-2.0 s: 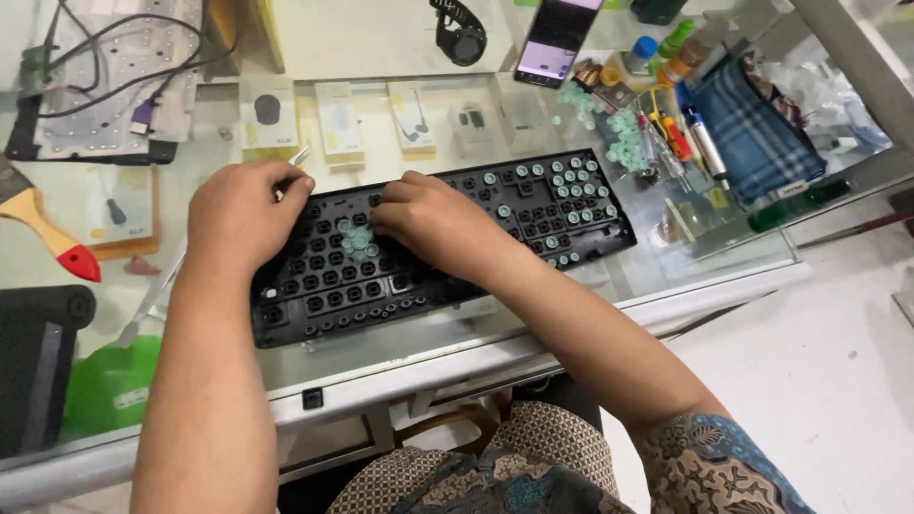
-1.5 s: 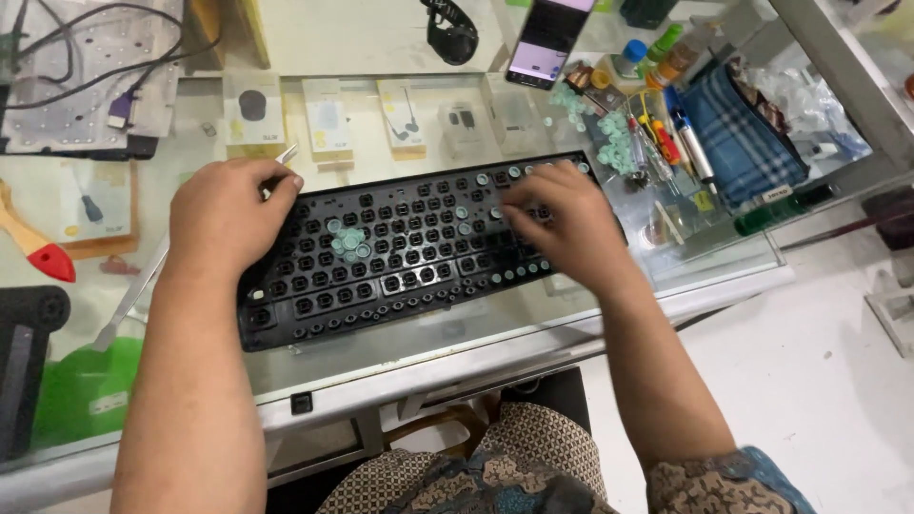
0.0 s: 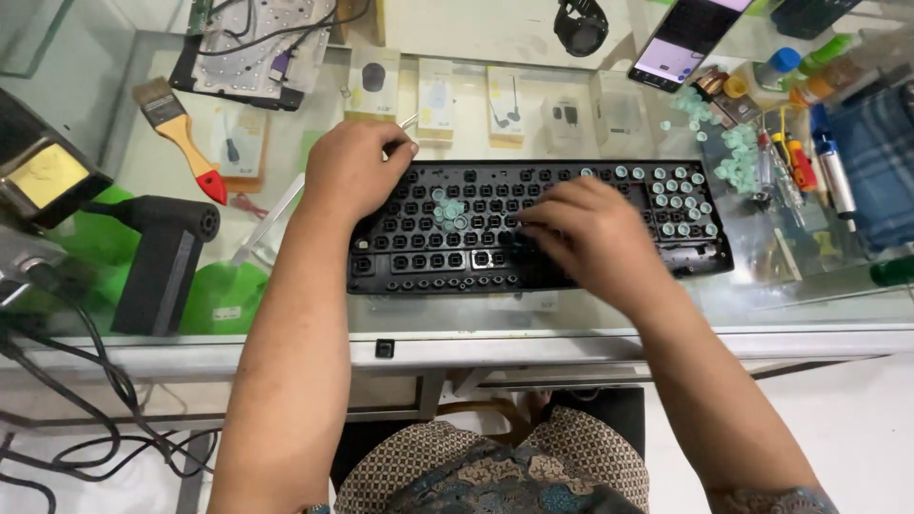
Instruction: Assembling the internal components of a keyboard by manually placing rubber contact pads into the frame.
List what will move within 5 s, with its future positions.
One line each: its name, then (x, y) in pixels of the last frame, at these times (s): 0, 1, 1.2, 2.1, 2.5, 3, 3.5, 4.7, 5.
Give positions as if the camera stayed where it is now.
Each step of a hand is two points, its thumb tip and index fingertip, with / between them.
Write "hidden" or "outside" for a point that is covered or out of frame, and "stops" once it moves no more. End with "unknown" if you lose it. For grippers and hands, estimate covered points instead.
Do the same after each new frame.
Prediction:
teal rubber contact pad: (520, 221) (687, 217) (681, 216) (694, 230) (699, 230) (670, 227) (668, 229) (688, 225) (683, 226)
right hand: (529, 227)/(524, 220) (694, 220)/(696, 215) (688, 220)/(691, 215) (703, 234)/(701, 226) (710, 239)/(709, 231) (681, 231)/(680, 226) (678, 235)/(677, 228) (696, 229)/(695, 223) (692, 234)/(692, 228)

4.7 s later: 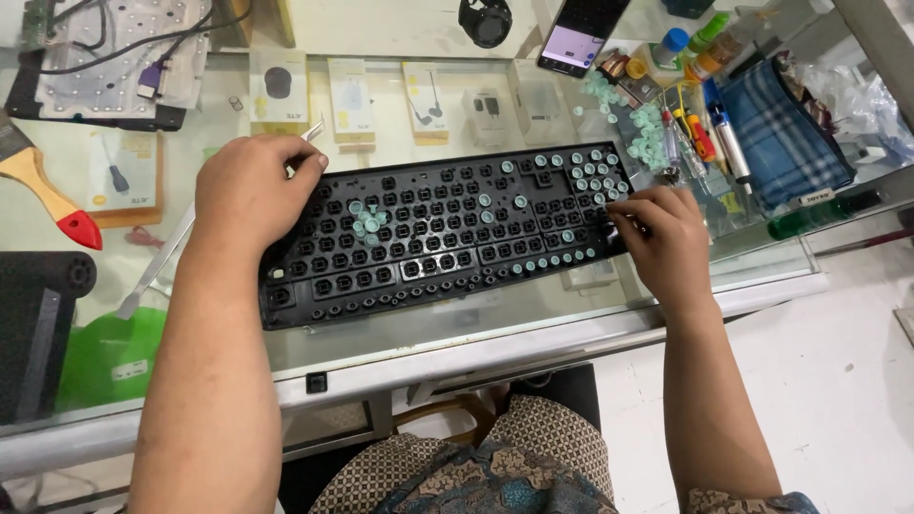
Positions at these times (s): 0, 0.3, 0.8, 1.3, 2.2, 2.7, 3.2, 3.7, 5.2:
teal rubber contact pad: (520, 201) (520, 201) (520, 201) (520, 201) (520, 201) (520, 201) (516, 202) (578, 204) hidden
right hand: (615, 212)/(612, 206) (612, 217)/(610, 211) (627, 212)/(626, 206) (630, 208)/(628, 202) (614, 178)/(619, 181) (614, 173)/(620, 177) (523, 204)/(524, 205) (583, 209)/(586, 207) (442, 190)/(431, 184)

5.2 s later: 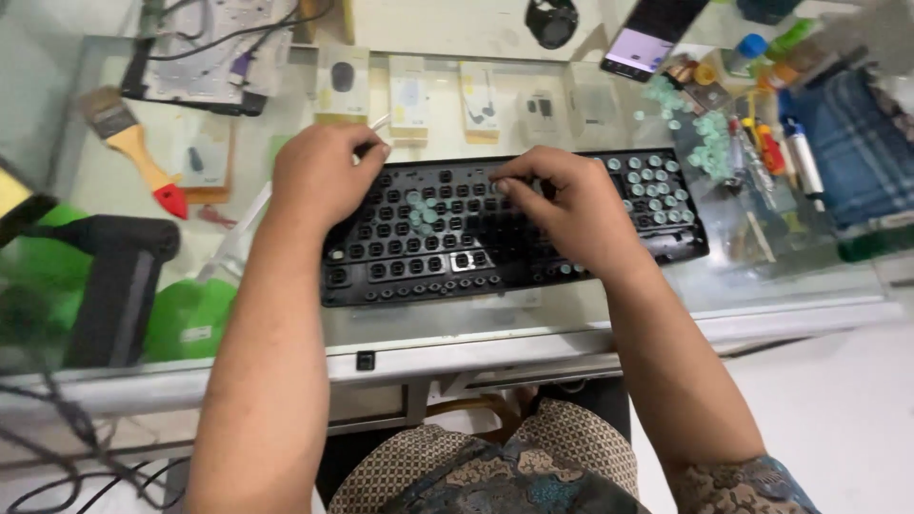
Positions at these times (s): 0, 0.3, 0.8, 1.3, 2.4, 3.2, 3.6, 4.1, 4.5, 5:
teal rubber contact pad: (496, 186) (675, 184) (650, 195) hidden hidden hidden hidden hidden hidden hidden
teal rubber contact pad: hidden hidden hidden (491, 220) (629, 206) stops
right hand: (504, 183)/(493, 177) (676, 189)/(676, 177) (652, 205)/(656, 191) (499, 224)/(491, 215) (623, 224)/(632, 187) (667, 229)/(665, 188) (662, 203)/(660, 199) (659, 204)/(657, 196) (502, 239)/(496, 225) (465, 207)/(465, 202)

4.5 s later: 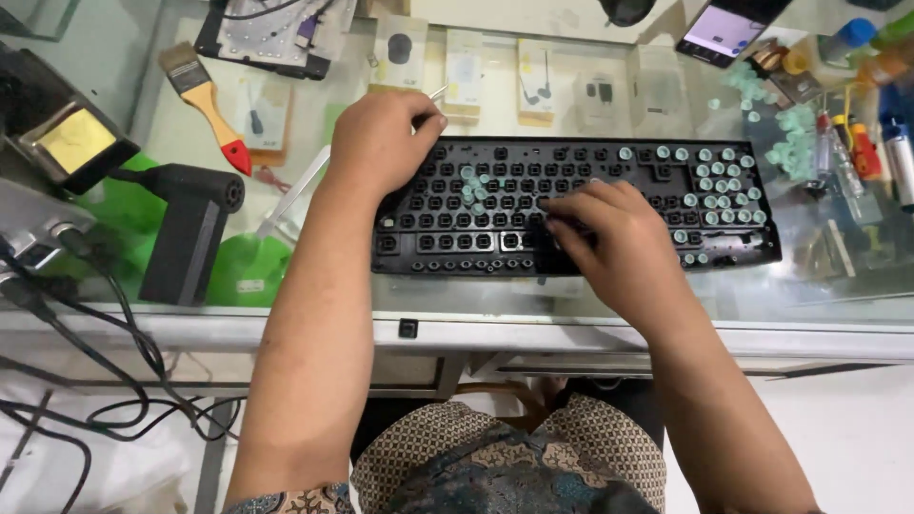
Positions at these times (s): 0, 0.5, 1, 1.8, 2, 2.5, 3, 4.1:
metal tweezers: (434, 96) (436, 94) (435, 94) (436, 94) (436, 94) (440, 96) hidden (423, 110)
teal rubber contact pad: hidden (510, 184) (596, 264) (591, 266) stops
teal rubber contact pad: hidden hidden hidden hidden hidden hidden (525, 173) (588, 265)
left hand: (439, 119)/(437, 126) (438, 121)/(436, 127) (437, 120)/(437, 129) (438, 118)/(437, 127) (440, 119)/(439, 126) (489, 169)/(494, 163) (529, 179)/(522, 173) (585, 252)/(575, 258)
right hand: (551, 223)/(547, 208) (517, 188)/(517, 182) (597, 264)/(604, 257) (597, 284)/(591, 266) (598, 282)/(592, 265) (614, 280)/(616, 272) (806, 274)/(799, 278) (781, 280)/(779, 285)

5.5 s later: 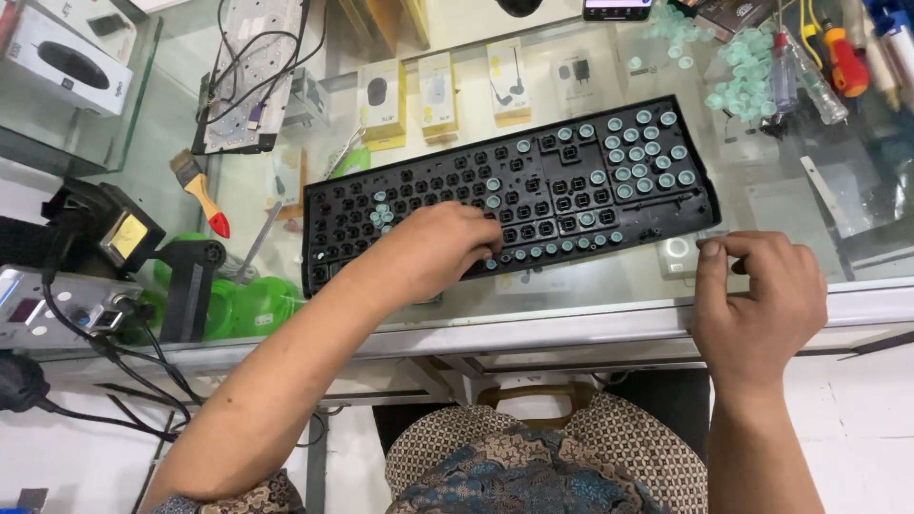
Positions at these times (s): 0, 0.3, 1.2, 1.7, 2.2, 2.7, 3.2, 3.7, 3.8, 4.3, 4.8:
teal rubber contact pad: hidden hidden hidden hidden (367, 210) (428, 268) stops
teal rubber contact pad: hidden hidden hidden hidden hidden hidden hidden (382, 196) (382, 196) (416, 173) (560, 180)
left hand: (485, 257)/(491, 254) (490, 254)/(488, 259) (473, 257)/(493, 243) (345, 208)/(351, 196) (360, 206)/(356, 207) (426, 261)/(425, 269) (434, 266)/(419, 247) (372, 200)/(382, 193) (366, 189)/(383, 176) (411, 171)/(416, 170) (559, 176)/(558, 174)

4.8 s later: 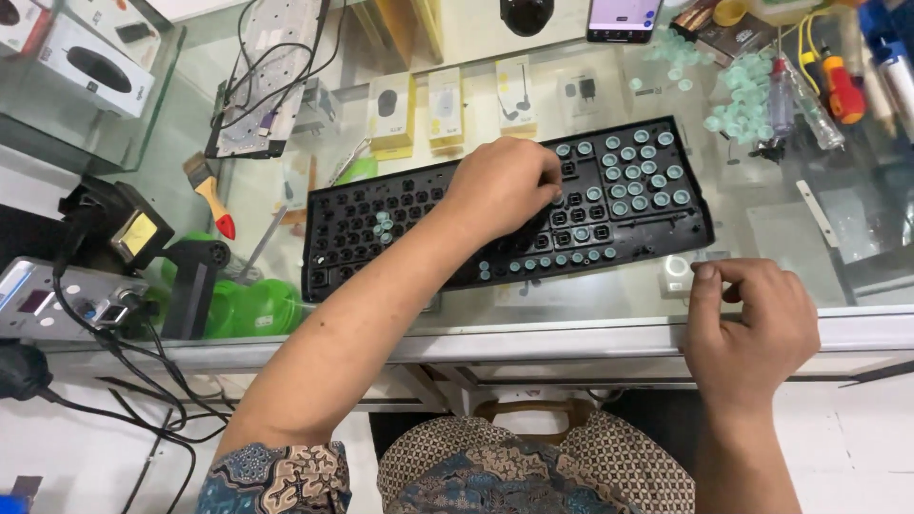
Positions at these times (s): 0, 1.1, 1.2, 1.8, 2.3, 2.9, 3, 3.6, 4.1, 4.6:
teal rubber contact pad: hidden (492, 194) (515, 180) (571, 165) (571, 165) (571, 165) (571, 165) (571, 165) hidden hidden
left hand: (556, 191)/(555, 190) (483, 190)/(490, 194) (511, 179)/(513, 184) (562, 161)/(563, 163) (490, 210)/(495, 207) (538, 146)/(540, 156) (540, 147)/(541, 155) (519, 162)/(523, 163) (599, 206)/(599, 211) (600, 228)/(592, 226)
right hand: (711, 263)/(708, 280) (713, 264)/(707, 280) (712, 265)/(706, 278) (715, 266)/(707, 280) (715, 263)/(708, 280) (718, 268)/(708, 284) (718, 267)/(710, 284) (723, 268)/(713, 287) (724, 268)/(714, 287) (730, 267)/(718, 287)

